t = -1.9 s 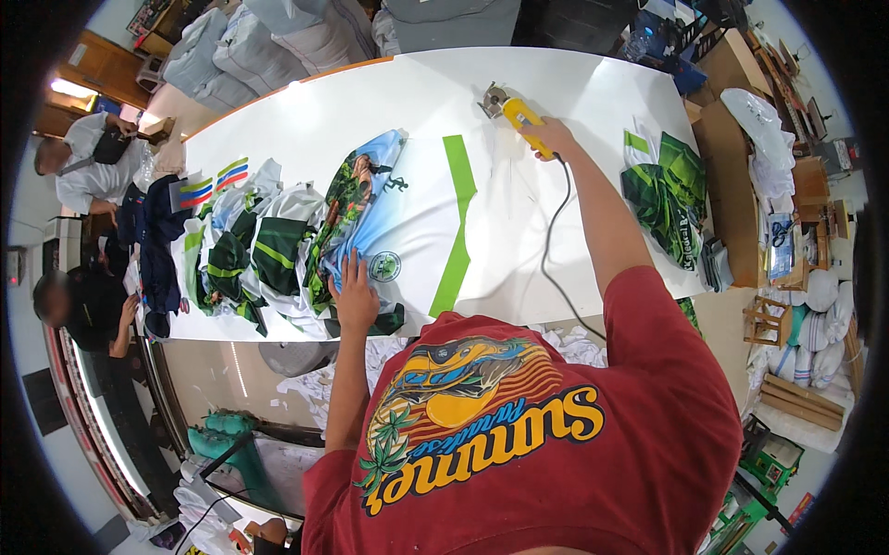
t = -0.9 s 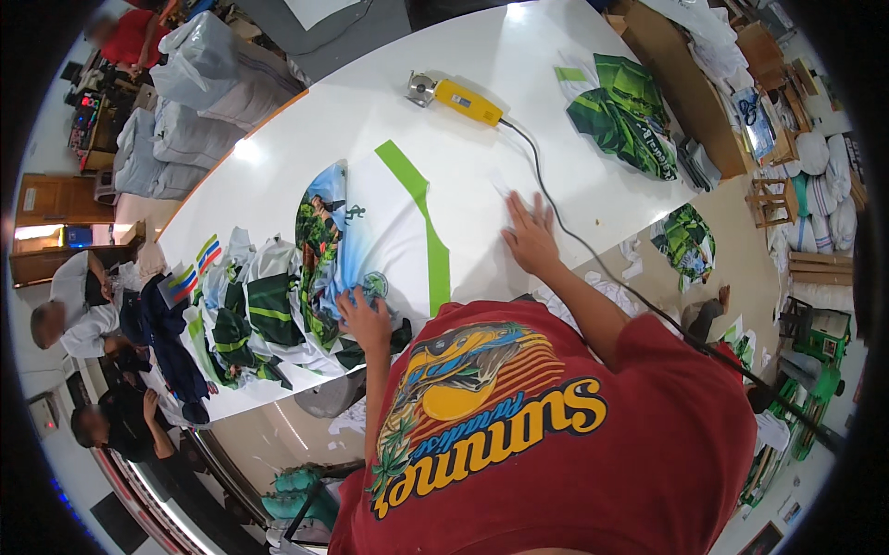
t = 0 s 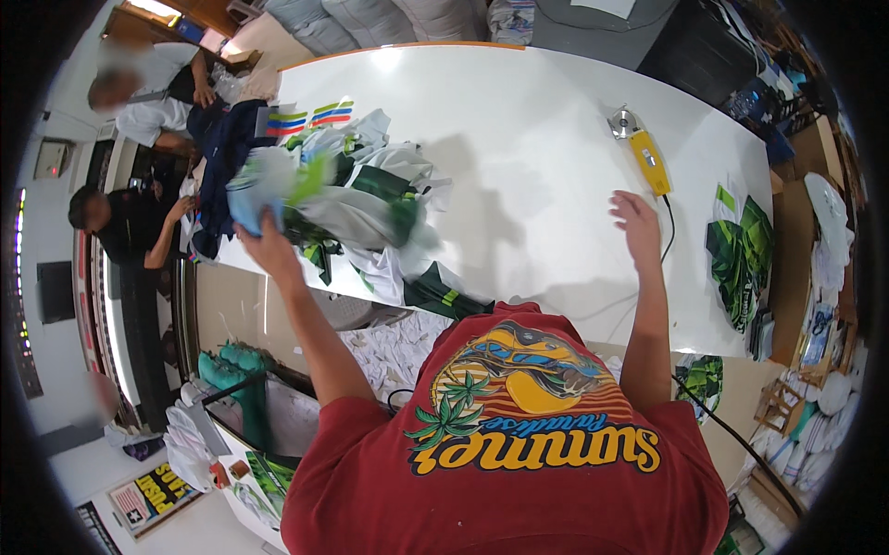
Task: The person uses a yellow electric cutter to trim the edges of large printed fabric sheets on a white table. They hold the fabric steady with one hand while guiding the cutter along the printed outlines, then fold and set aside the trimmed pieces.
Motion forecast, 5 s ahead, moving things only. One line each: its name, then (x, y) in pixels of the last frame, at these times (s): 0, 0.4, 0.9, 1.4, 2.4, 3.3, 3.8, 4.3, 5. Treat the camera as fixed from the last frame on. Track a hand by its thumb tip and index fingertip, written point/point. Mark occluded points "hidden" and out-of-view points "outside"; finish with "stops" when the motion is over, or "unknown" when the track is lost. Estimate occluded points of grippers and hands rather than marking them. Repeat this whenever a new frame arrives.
yellow electric cutter: (645, 157) (644, 153) (666, 195) (683, 238) stops
blue and white printed fabric panel: (271, 191) (278, 213) stops
green printed fabric sheet with RUN lettering: (389, 229) (384, 204) (483, 228) (516, 245) (490, 260) (453, 290) (332, 417) (510, 272) (638, 29)
left hand: (263, 207)/(244, 209) (405, 231)/(381, 221) (543, 267)/(546, 251) (518, 284)/(516, 269) (514, 227)/(503, 238) (553, 270)/(545, 267) (195, 453)/(209, 426) (255, 249)/(244, 222) (111, 123)/(110, 95)
right hand: (617, 198)/(614, 193) (655, 180)/(677, 169) (670, 228)/(684, 218) (599, 262)/(615, 237) (516, 278)/(517, 275) (544, 254)/(541, 231) (618, 367)/(625, 335) unknown

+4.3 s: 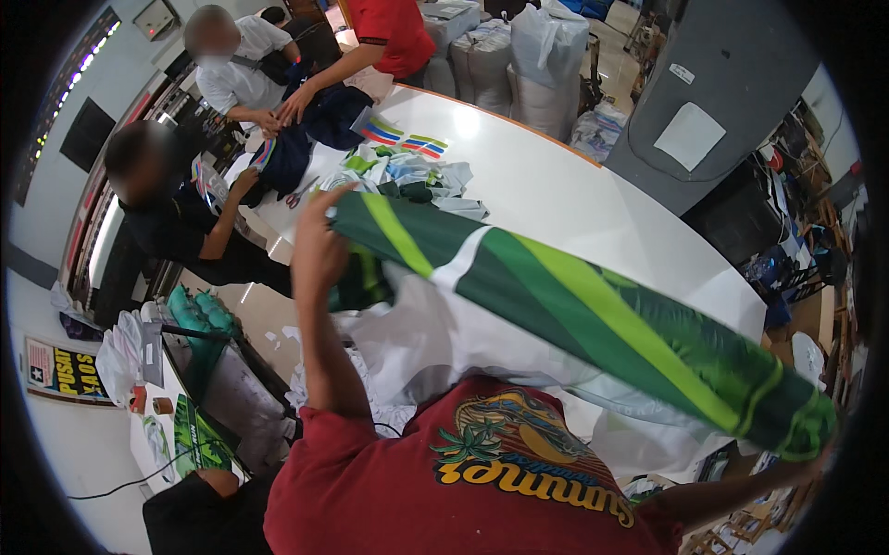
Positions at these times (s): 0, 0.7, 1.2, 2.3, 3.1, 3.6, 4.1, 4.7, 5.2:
yellow electric cutter: (672, 361) (672, 361) (672, 361) (666, 393) (666, 435) (674, 414) (669, 408) (645, 445) (594, 465)
green printed fabric sheet with RUN lettering: (569, 312) (708, 197) (638, 276) hidden (644, 294) (636, 296) (635, 290) (632, 298) hidden
left hand: (353, 212)/(354, 185) (314, 23)/(324, 0) (425, 269)/(456, 243) unknown

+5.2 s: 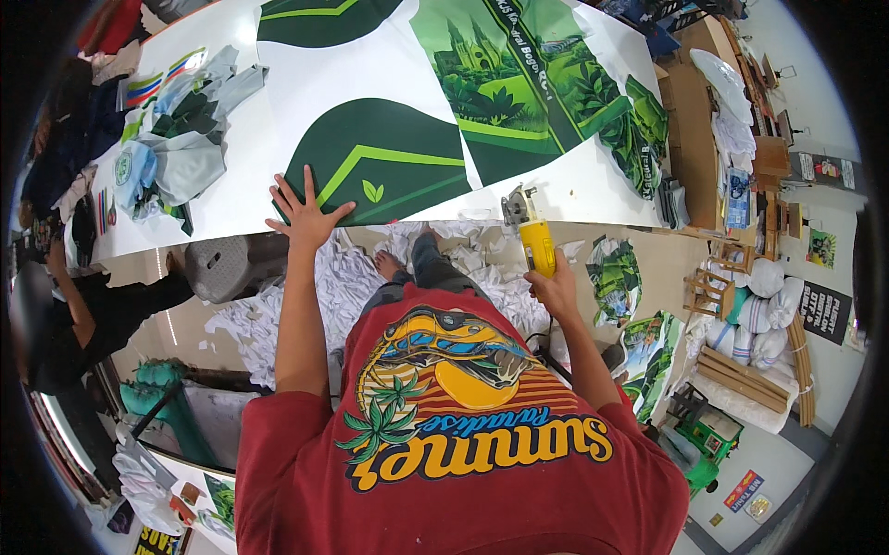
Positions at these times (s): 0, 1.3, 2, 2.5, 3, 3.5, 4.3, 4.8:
yellow electric cutter: (535, 239) (502, 194) (482, 138) (469, 105) (453, 69) (439, 40) (479, 81) (573, 163)
green printed fabric sheet with RUN lettering: hidden (494, 84) (499, 64) (492, 55) (492, 43) (493, 40) (495, 35) (493, 56)
right hand: (528, 274)/(541, 260) (499, 222)/(519, 210) (483, 170)/(502, 155) (471, 138)/(491, 123) (455, 101)/(476, 90) (442, 70)/(462, 62) (484, 112)/(485, 98) (565, 188)/(570, 171)

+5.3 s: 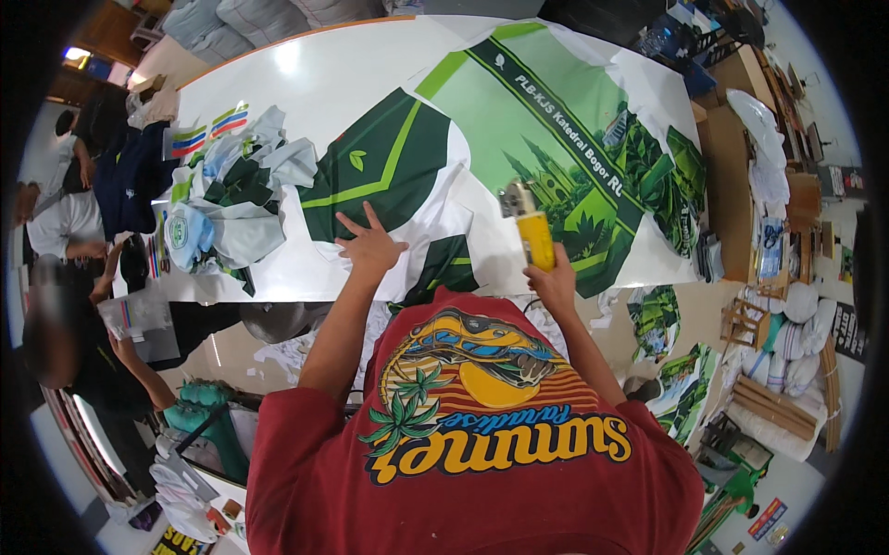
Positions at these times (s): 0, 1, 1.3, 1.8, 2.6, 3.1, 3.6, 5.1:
yellow electric cutter: (533, 233) (487, 205) (490, 195) (497, 172) (483, 129) (457, 104) (438, 74) (550, 267)
green printed fabric sheet with RUN lettering: (542, 146) (536, 142) (535, 140) (540, 137) (546, 137) (549, 126) (549, 126) (435, 129)
dark green and white sleeve fabric piece: hidden hidden hidden hidden hidden (385, 188) (396, 207) (292, 228)
left hand: (408, 244)/(364, 201) (412, 244)/(394, 181) (411, 244)/(394, 181) (411, 245)/(394, 181) (408, 247)/(391, 180) (407, 249)/(392, 179) (431, 265)/(417, 229) (403, 260)/(397, 223)
right hand: (528, 268)/(541, 256) (469, 235)/(494, 230) (473, 225)/(499, 218) (491, 204)/(513, 191) (494, 158)/(506, 139) (470, 130)/(480, 106) (444, 104)/(455, 92) (542, 299)/(562, 286)

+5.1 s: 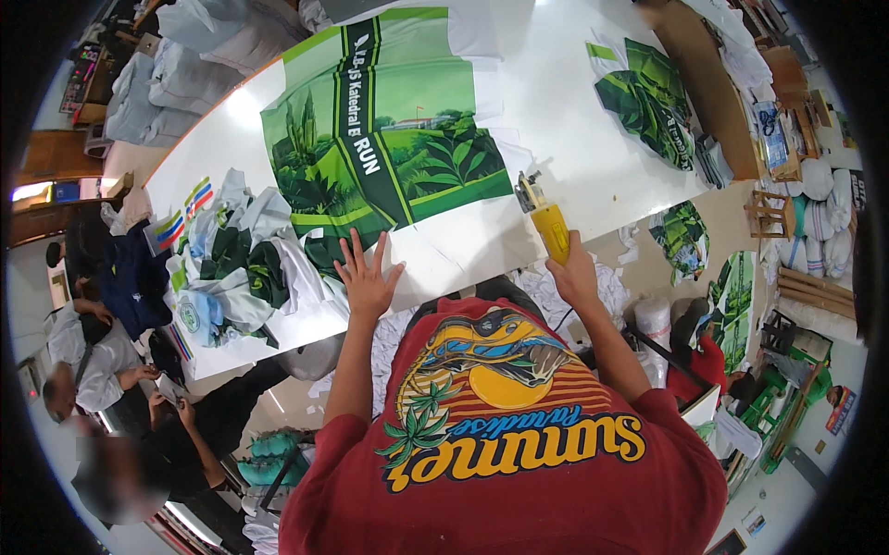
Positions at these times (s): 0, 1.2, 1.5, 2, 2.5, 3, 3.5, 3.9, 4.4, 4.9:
yellow electric cutter: (547, 226) (555, 294) (556, 289) (555, 288) (549, 258) (542, 218) (532, 177) (523, 144) (512, 97) (493, 39)
green printed fabric sheet with RUN lettering: (382, 132) (396, 177) (393, 176) (394, 177) (391, 176) (387, 173) (387, 170) (386, 168) (389, 167) (384, 159)
left hand: (402, 267)/(383, 234) (454, 272)/(450, 258) (454, 272)/(449, 258) (454, 273)/(450, 257) (454, 273)/(450, 258) (455, 273)/(452, 259) (450, 280)/(449, 268) (443, 282)/(447, 273) (442, 285)/(442, 281) (434, 269)/(424, 270)
right hand: (549, 261)/(566, 241) (548, 322)/(567, 307) (548, 319)/(567, 305) (545, 317)/(566, 304) (541, 288)/(561, 278) (534, 248)/(555, 239) (526, 208)/(548, 199) (517, 175)/(540, 165) (508, 128)/(531, 119) (489, 66)/(509, 60)

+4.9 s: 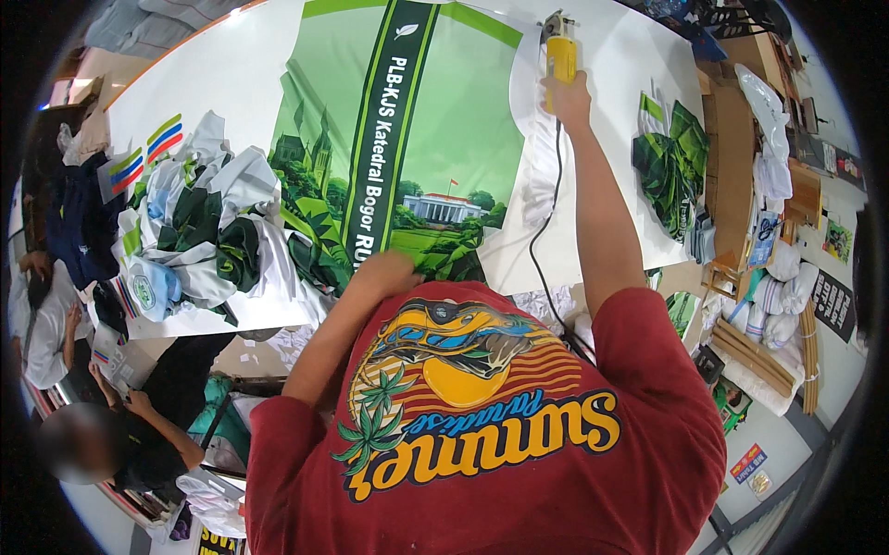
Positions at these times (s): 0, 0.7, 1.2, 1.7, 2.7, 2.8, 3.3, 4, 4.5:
yellow electric cutter: (561, 55) (562, 274) (536, 255) (535, 252) (520, 197) (520, 190) (535, 153) (571, 122) (607, 254)
green printed fabric sheet with RUN lettering: (399, 150) (398, 167) (392, 171) (396, 170) (395, 175) (396, 172) (395, 171) (391, 165) (388, 173)
left hand: (419, 278)/(407, 274) (435, 288)/(438, 268) (435, 288)/(444, 267) (435, 286)/(446, 265) (437, 286)/(450, 264) (437, 286)/(450, 264) (438, 288)/(452, 265) (420, 286)/(419, 262) (397, 282)/(379, 268)
right hand: (545, 83)/(566, 83) (550, 303)/(569, 288) (528, 286)/(549, 270) (528, 285)/(550, 268) (497, 226)/(524, 223) (495, 217)/(524, 214) (505, 169)/(539, 174) (542, 122)/(564, 134) (588, 259)/(599, 258)

